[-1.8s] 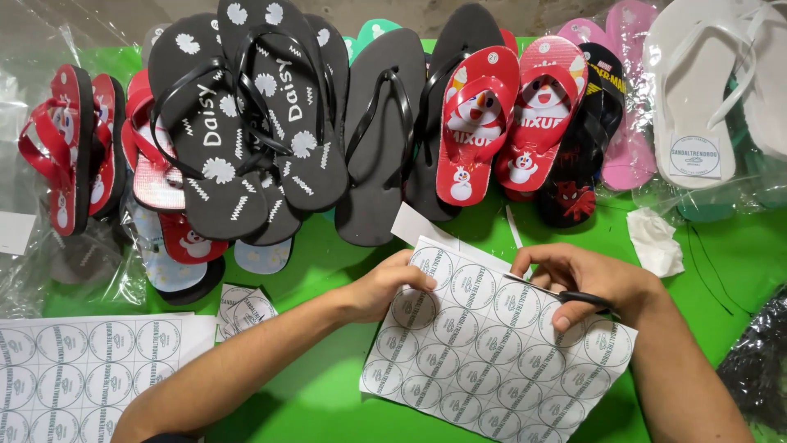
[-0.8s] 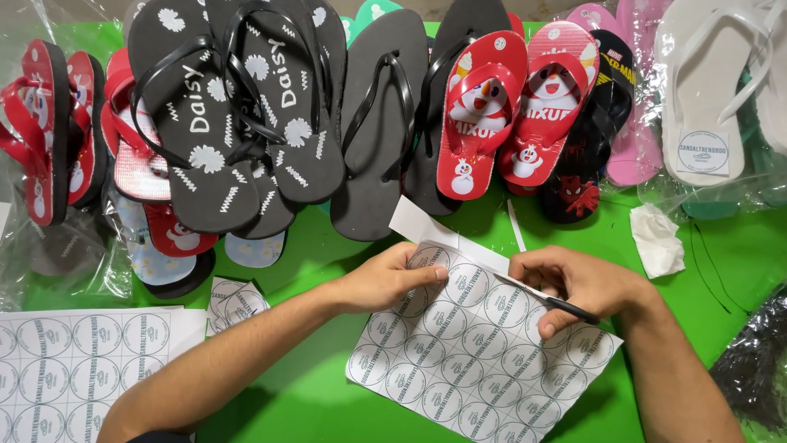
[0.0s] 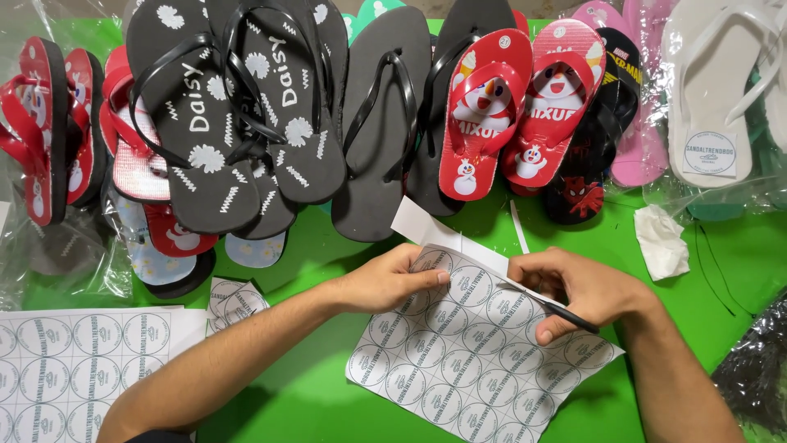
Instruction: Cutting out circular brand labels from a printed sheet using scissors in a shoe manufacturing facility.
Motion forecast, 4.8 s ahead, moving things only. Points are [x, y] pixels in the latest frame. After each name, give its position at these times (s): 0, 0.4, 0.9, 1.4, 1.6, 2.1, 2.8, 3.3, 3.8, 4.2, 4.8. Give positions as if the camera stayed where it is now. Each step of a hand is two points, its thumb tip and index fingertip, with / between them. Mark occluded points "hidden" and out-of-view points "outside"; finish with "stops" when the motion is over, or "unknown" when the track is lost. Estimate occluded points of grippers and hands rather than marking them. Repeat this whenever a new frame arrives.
right hand: [538, 342]/[531, 303] [533, 339]/[528, 302] [533, 335]/[524, 302] [529, 337]/[523, 302] [528, 337]/[523, 302] [527, 340]/[524, 303] [527, 344]/[523, 305] [524, 345]/[525, 307] stops

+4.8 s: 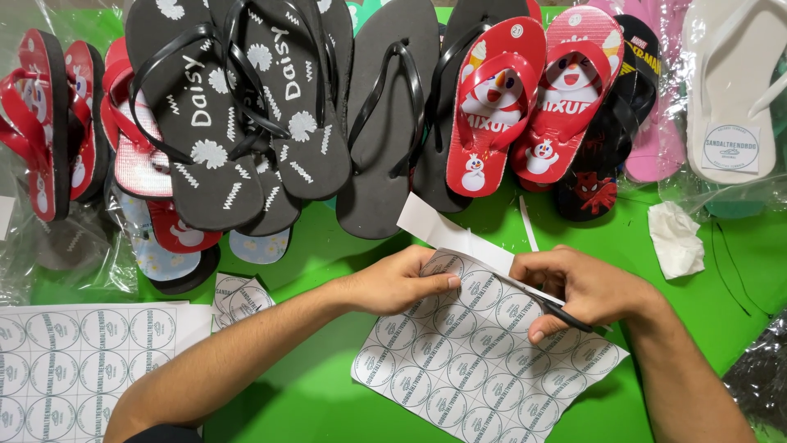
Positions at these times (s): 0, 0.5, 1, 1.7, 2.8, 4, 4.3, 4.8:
left hand: [459, 280]/[446, 296] [460, 280]/[448, 295] [462, 284]/[451, 299] [462, 284]/[450, 299] [461, 285]/[455, 299] [460, 289]/[471, 300] stops
right hand: [528, 342]/[526, 303] [526, 341]/[524, 304] [524, 345]/[526, 304] [522, 342]/[522, 303] [519, 341]/[520, 304] [505, 344]/[508, 304] stops

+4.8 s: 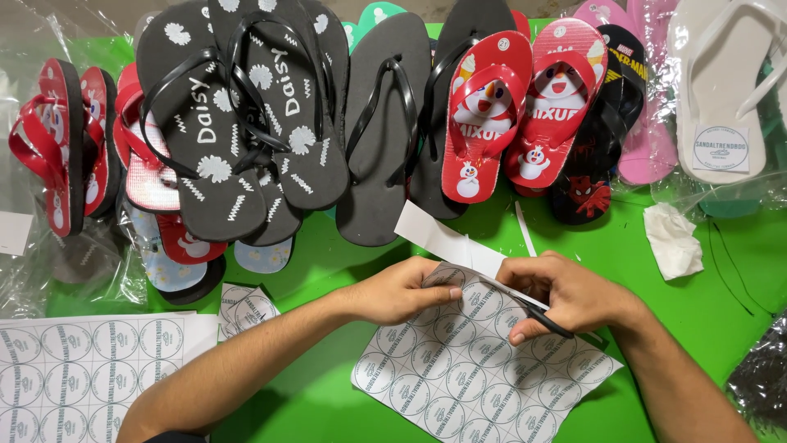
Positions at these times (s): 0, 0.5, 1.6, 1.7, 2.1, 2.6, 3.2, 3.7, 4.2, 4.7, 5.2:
left hand: [457, 292]/[466, 305] [455, 292]/[464, 304] [460, 289]/[444, 310] [461, 290]/[445, 312] [462, 292]/[445, 314] [460, 291]/[447, 313] [456, 288]/[447, 309] [454, 284]/[445, 308] [455, 280]/[446, 310] [457, 284]/[443, 312] [459, 285]/[437, 312]

